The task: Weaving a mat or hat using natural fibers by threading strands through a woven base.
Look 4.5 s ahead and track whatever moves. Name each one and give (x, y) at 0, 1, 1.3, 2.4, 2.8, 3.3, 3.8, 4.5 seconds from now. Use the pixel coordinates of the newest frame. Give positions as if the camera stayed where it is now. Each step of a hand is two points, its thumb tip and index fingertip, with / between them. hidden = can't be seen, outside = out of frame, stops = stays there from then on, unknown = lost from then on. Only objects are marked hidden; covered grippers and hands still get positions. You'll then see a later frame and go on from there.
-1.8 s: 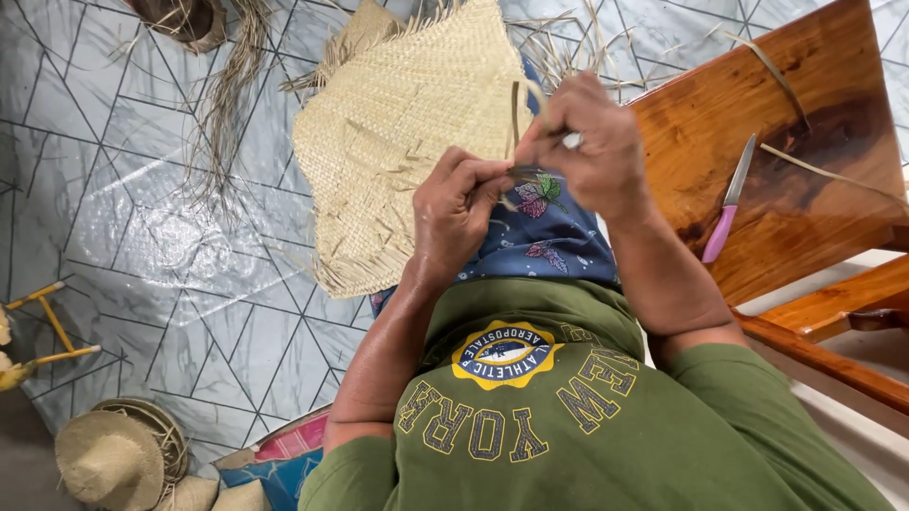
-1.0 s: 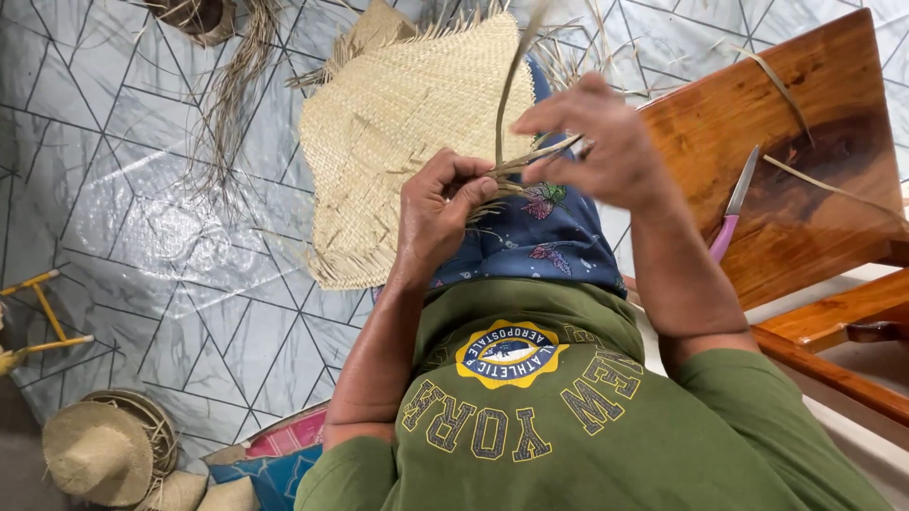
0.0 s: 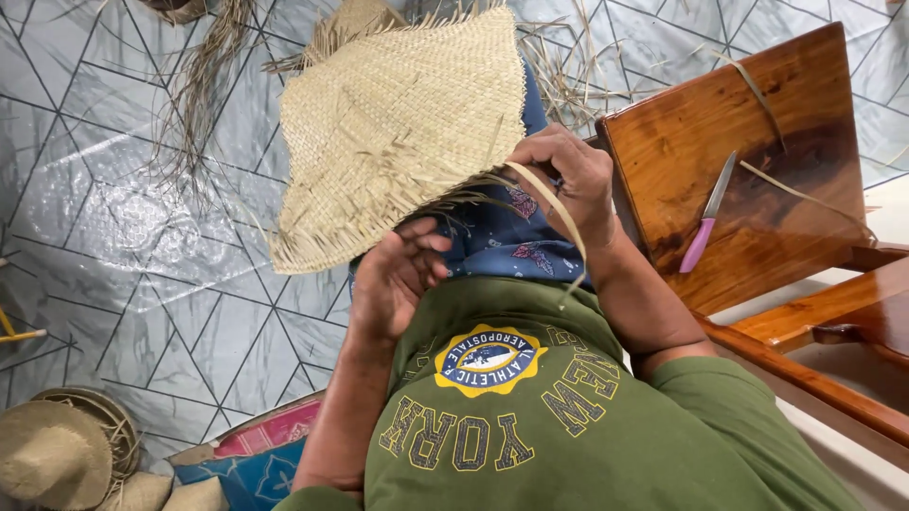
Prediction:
woven straw mat: (398, 135) (436, 120) (428, 130) (428, 138) (428, 136) (452, 118) (457, 129) (456, 139)
blue-tipped pen-like weaving tool: hidden hidden (498, 187) (476, 249) (471, 257) hidden hidden hidden
left hand: (390, 235)/(428, 223) (361, 157)/(365, 156) (432, 215)/(425, 223) (400, 219)/(399, 225) (403, 219)/(402, 225) (410, 241)/(407, 247) (302, 194)/(323, 191) (357, 190)/(323, 172)
right hand: (510, 157)/(510, 157) (465, 218)/(470, 225) (437, 230)/(435, 228) (434, 241)/(426, 243) (434, 248)/(425, 251) (468, 215)/(464, 166) (561, 195)/(558, 195) (586, 197)/(581, 200)

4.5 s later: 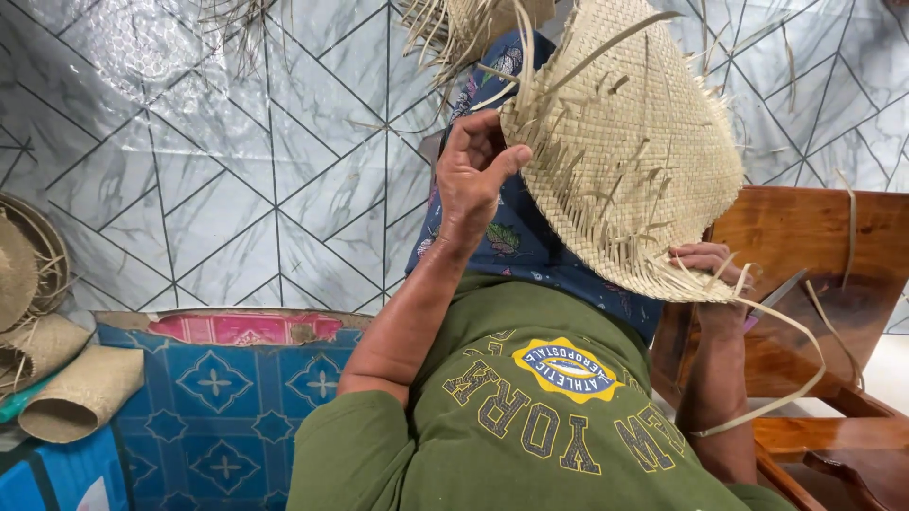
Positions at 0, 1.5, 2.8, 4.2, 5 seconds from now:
woven straw mat: (625, 156) (633, 155) (623, 146) (623, 147) (651, 128)
left hand: (524, 157)/(501, 120) (512, 147)/(488, 102) (461, 100)/(466, 97) (489, 112)/(477, 91) (526, 114)/(501, 100)
right hand: (687, 268)/(678, 267) (694, 268)/(682, 267) (676, 274)/(671, 268) (681, 283)/(672, 267) (657, 247)/(661, 217)

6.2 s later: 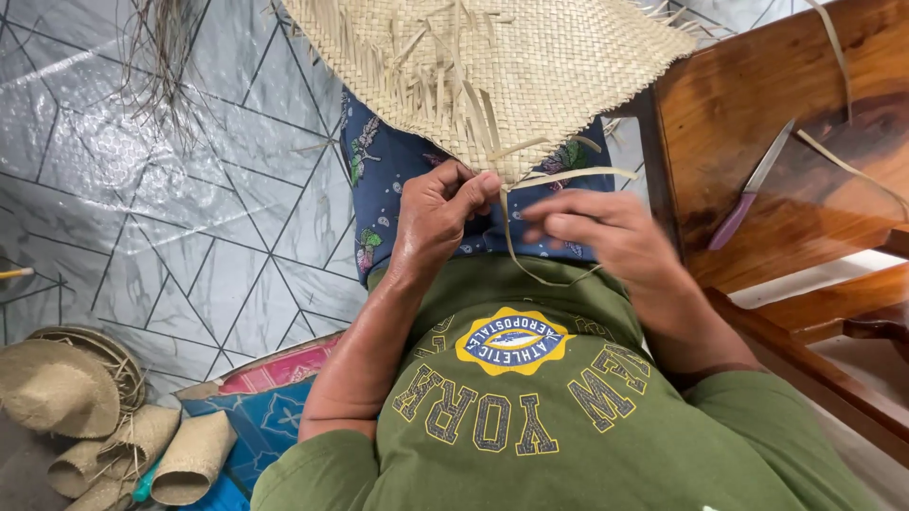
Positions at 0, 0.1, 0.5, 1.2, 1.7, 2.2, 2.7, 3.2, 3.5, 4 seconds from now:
woven straw mat: (490, 64) (493, 63) (485, 68) (485, 69) (484, 72) (488, 78) (487, 83) (490, 82) (488, 75) (491, 67)
blue-tipped pen-like weaving tool: hidden hidden hidden (597, 198) (578, 166) (588, 174) (611, 164) (587, 138) (554, 127) (525, 145)
left hand: (494, 178)/(486, 197) (494, 180)/(484, 198) (496, 180)/(485, 197) (499, 179)/(485, 201) (493, 183)/(482, 200) (495, 184)/(484, 200) (490, 184)/(479, 199) (485, 190)/(467, 203) (472, 187)/(471, 198) (463, 189)/(448, 193)
right hand: (551, 226)/(531, 223) (521, 215)/(504, 225) (511, 209)/(506, 208) (527, 187)/(531, 190) (505, 163)/(516, 178) (519, 168)/(529, 179) (524, 173)/(523, 186) (502, 176)/(521, 165) (481, 165)/(503, 157) (467, 162)/(483, 162)

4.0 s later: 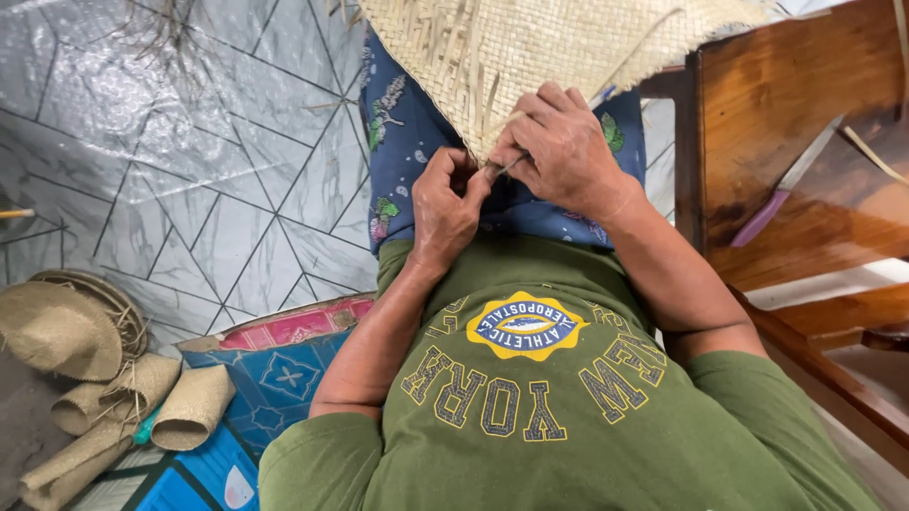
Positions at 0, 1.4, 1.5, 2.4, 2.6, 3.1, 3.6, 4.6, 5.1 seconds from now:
woven straw mat: (533, 43) (513, 45) (507, 36) (581, 114) (575, 105) (569, 93) (584, 85) (592, 84) (600, 85)
blue-tipped pen-like weaving tool: (561, 131) (752, 90) (729, 103) (553, 116) (514, 104) (523, 107) (533, 111) (512, 113) (511, 115)
left hand: (490, 173)/(474, 176) (366, 195)/(359, 194) (363, 189)/(356, 185) (410, 133)/(386, 111) (405, 132)/(383, 108) (393, 124)/(381, 105) (364, 118)/(379, 102) (397, 122)/(384, 115) (399, 121)/(385, 113)
right hand: (498, 144)/(514, 146) (651, 164)/(626, 68) (652, 118)/(623, 71) (453, 157)/(456, 115) (426, 135)/(433, 125) (455, 126)/(403, 84) (446, 113)/(455, 117) (441, 120)/(452, 121) (434, 121)/(452, 121)

